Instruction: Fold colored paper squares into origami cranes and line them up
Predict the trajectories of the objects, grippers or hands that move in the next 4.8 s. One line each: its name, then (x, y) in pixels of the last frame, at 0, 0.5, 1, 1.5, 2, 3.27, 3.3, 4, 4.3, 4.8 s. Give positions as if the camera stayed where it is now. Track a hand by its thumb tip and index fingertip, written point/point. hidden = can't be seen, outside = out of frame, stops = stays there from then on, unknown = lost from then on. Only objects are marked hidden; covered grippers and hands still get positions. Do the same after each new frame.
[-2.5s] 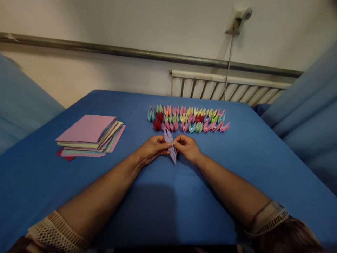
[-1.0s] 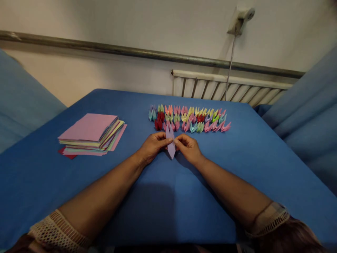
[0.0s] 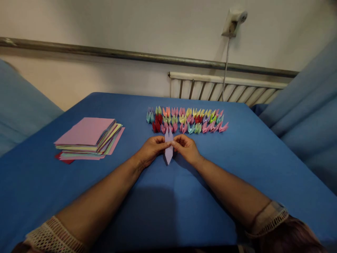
right hand: (171, 142)/(173, 143) (173, 141)/(176, 144) (174, 139)/(177, 143) (174, 140)/(176, 143) (175, 141)/(177, 135) (173, 141)/(176, 142) (173, 141)/(177, 142) (173, 143)/(178, 147) (174, 141)/(178, 146) (176, 136)/(178, 147)

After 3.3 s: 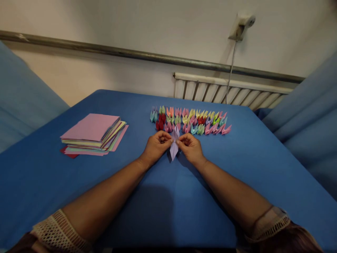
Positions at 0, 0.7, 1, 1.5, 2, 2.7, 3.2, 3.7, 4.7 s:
lavender origami paper crane: (174, 144) (175, 148) (176, 147) (176, 148) (176, 145) (174, 137) (175, 142) stops
left hand: (175, 140)/(171, 138) (176, 140)/(173, 145) (178, 144)/(174, 144) (178, 145)/(173, 145) (175, 140)/(175, 142) (175, 141)/(170, 138) (174, 140)/(170, 137) (175, 143)/(175, 139) (175, 139)/(172, 141)

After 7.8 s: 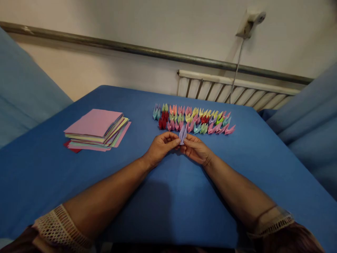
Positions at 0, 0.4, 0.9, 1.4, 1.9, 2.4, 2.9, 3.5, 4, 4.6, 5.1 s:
lavender origami paper crane: (183, 136) (182, 136) (179, 135) (178, 135) (177, 136) (176, 137) stops
left hand: (182, 141)/(179, 140) (183, 142)/(179, 141) (181, 141)/(176, 132) (179, 140)/(175, 140) (179, 140)/(175, 141) (179, 138)/(173, 138) (179, 142)/(177, 140) stops
right hand: (183, 141)/(181, 140) (183, 141)/(181, 140) (181, 143)/(182, 140) (178, 140)/(181, 140) (176, 140)/(181, 141) (176, 141)/(178, 145) (180, 138)/(180, 139) stops

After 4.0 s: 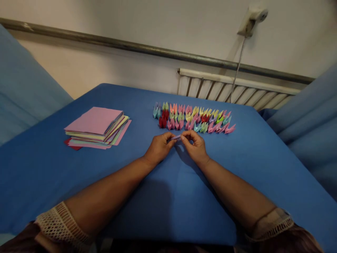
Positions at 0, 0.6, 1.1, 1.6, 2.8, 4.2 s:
left hand: (177, 140)/(176, 141) (175, 140)/(176, 141) (177, 141)/(176, 141) (176, 140)/(175, 141) (175, 141)/(176, 143) (182, 144)/(179, 141)

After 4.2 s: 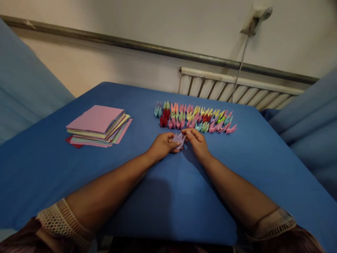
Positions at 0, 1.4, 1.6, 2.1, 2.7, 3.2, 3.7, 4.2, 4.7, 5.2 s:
lavender origami paper crane: (179, 140) (177, 139) (175, 139) (176, 138) (175, 137) (176, 136) (176, 137) (176, 134) (177, 136) (177, 136)
left hand: (183, 144)/(180, 140) (182, 139)/(181, 140) (182, 139)/(180, 141) (181, 138)/(179, 140) (181, 137)/(179, 138) (181, 137)/(179, 137) (179, 135)/(177, 136) (180, 135)/(180, 131) (181, 137)/(182, 134) (182, 138)/(183, 136)
right hand: (185, 133)/(182, 134) (181, 138)/(179, 132) (182, 139)/(180, 137) (183, 139)/(180, 139) (182, 139)/(180, 139) (181, 140)/(180, 141) (183, 138)/(180, 139) (182, 135)/(181, 138) (183, 137)/(183, 139) (182, 138)/(183, 140)

